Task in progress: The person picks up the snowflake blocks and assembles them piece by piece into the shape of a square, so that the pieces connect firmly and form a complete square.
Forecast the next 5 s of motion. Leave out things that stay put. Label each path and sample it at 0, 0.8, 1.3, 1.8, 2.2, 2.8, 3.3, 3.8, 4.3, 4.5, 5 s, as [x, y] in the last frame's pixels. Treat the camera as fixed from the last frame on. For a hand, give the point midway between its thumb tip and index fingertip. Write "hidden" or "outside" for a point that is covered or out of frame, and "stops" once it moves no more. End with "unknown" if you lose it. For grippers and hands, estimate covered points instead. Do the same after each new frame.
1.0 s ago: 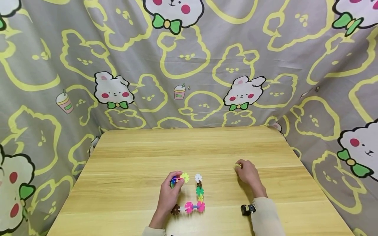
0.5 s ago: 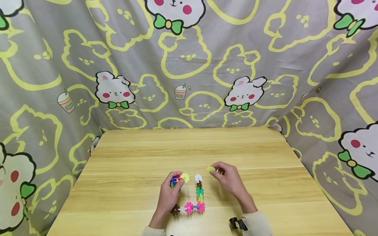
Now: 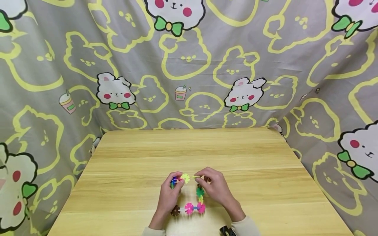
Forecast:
right hand: [195, 180] [194, 182] [194, 182] [192, 183] [191, 183] [202, 173] [200, 177] stops

